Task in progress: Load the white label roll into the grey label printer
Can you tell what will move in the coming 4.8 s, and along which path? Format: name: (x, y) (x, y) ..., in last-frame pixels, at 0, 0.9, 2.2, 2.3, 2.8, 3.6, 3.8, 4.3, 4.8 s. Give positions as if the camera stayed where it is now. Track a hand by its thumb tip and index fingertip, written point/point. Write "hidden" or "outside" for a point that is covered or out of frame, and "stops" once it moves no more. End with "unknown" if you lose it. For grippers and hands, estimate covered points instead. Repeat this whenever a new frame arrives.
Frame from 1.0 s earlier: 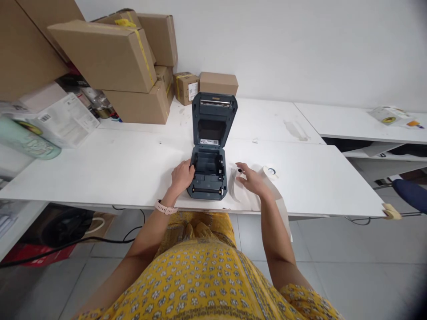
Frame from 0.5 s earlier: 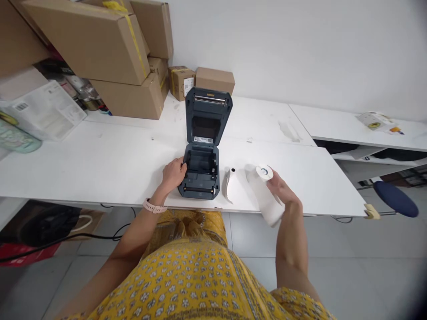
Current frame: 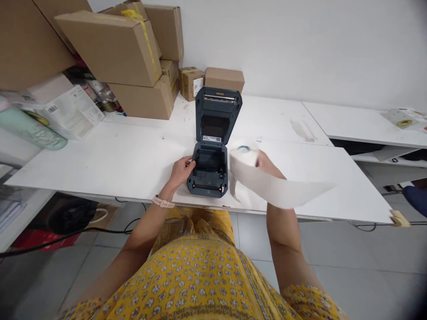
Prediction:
grey label printer with hinged lid: (212, 146) (210, 148) (211, 147) (211, 147) (211, 147) (211, 147) (211, 147) (210, 160) (210, 166)
large white label roll: (244, 161) (204, 164) (198, 165) stops
left hand: (194, 162)/(195, 157) (193, 162)/(195, 157) (194, 163)/(195, 158) (194, 163)/(195, 159) (194, 164)/(196, 160) (201, 181)/(195, 166) (201, 185)/(194, 167) (198, 192)/(192, 171) (197, 175)/(196, 164)
right hand: (241, 163)/(237, 150) (204, 169)/(204, 154) (199, 199)/(196, 184) (199, 199)/(196, 184) (199, 201)/(197, 184) (214, 186)/(207, 177) (255, 108)/(250, 97) (237, 154)/(224, 143) (221, 178)/(230, 167)

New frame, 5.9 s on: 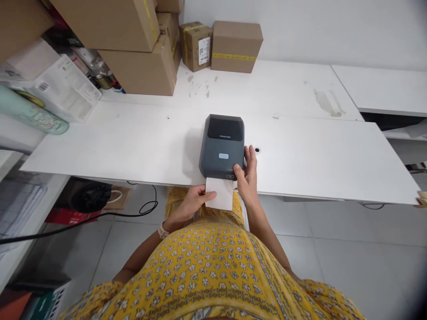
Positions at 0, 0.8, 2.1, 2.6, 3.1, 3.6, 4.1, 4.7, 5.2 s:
grey label printer with hinged lid: (223, 148) (222, 147) (226, 138) (225, 123) stops
large white label roll: (220, 146) (220, 146) (220, 146) (220, 146) (221, 142) (296, 148) (293, 156) (290, 157) (290, 157)
small white paper roll: (257, 152) (257, 152) (257, 152) (257, 152) (257, 152) (257, 152) (257, 152) (249, 148) (222, 145)
left hand: (217, 193)/(218, 194) (201, 167)/(197, 152) (186, 137)/(201, 126) (205, 147)/(203, 135) (205, 147)/(207, 137) stops
right hand: (237, 165)/(253, 145) (216, 165)/(220, 161) (254, 148)/(257, 116) (255, 52)/(274, 17) (217, 150)/(211, 129) (283, 162)/(296, 115) (293, 162)/(302, 140) (251, 151)/(254, 142) (225, 147)/(222, 142)

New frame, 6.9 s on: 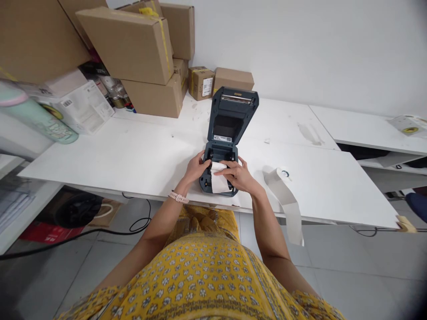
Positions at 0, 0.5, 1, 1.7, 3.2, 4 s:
grey label printer with hinged lid: (223, 145) (223, 145) (223, 145) (223, 145) (223, 145) (221, 166)
left hand: (209, 161)/(207, 151) (209, 160)/(206, 151) (217, 161)/(218, 161) (218, 166)/(217, 164) (217, 182)/(203, 157) (207, 179)/(195, 164)
right hand: (224, 173)/(214, 175) (218, 179)/(213, 175) (218, 179)/(213, 175) (226, 190)/(222, 185) (258, 130)/(261, 115) (232, 184)/(244, 169)

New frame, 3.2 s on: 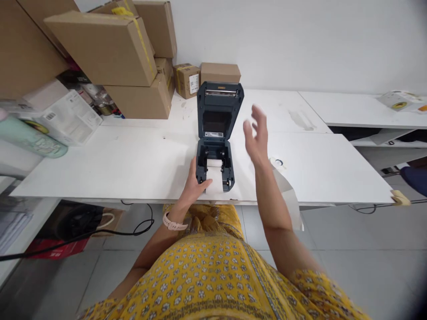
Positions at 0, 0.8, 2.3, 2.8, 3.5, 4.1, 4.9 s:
grey label printer with hinged lid: (216, 141) (215, 162) (215, 161) (216, 160) (215, 143) stops
small white paper roll: (214, 164) (214, 164) (214, 164) (214, 164) (214, 164) (214, 163) (249, 169)
left hand: (212, 179)/(196, 156) (201, 177)/(188, 164) (212, 207)/(209, 215) (195, 173)/(195, 160) (203, 157)/(200, 146) (202, 160)/(197, 144) (200, 160)/(198, 144)
right hand: (244, 123)/(246, 108) (226, 179)/(237, 163) (221, 179)/(217, 171) (231, 183)/(235, 166) unknown

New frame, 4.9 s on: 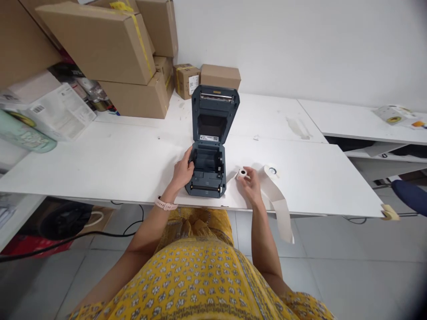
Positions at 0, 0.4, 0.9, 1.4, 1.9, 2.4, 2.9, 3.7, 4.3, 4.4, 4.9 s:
large white label roll: (269, 175) (269, 175) (272, 176) (230, 160) (207, 161) stops
left hand: (193, 164)/(192, 147) (192, 164)/(192, 148) (193, 164)/(194, 149) (194, 162)/(189, 149) (192, 163)/(188, 148) (191, 162)/(190, 149) (192, 162)/(191, 150) (192, 162)/(192, 150) (195, 164)/(192, 153) (198, 170)/(191, 156) (198, 180)/(189, 161)
right hand: (240, 176)/(243, 169) (242, 189)/(247, 170) (269, 182)/(273, 165) (220, 169)/(219, 149) (205, 169)/(201, 152) (199, 188)/(196, 175) (194, 198)/(193, 182) (195, 199)/(193, 185) (194, 201)/(194, 184) (194, 202)/(194, 184) (249, 85)/(242, 78)

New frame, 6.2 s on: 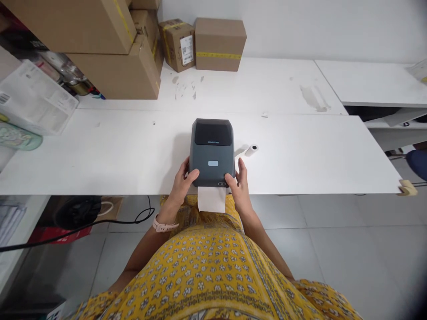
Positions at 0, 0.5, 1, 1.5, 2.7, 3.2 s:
grey label printer with hinged lid: (212, 154) (211, 156) (211, 156) (211, 156) (212, 133) (212, 129)
left hand: (198, 169)/(195, 156) (192, 184)/(188, 174) (211, 211)/(209, 212) (180, 184)/(182, 180) (188, 149)/(187, 143) (195, 153)/(193, 142)
right hand: (226, 174)/(239, 158) (226, 176)/(225, 163) (229, 178)/(219, 167) (206, 177)/(206, 169) (247, 75)/(246, 47) (234, 57)/(245, 24)

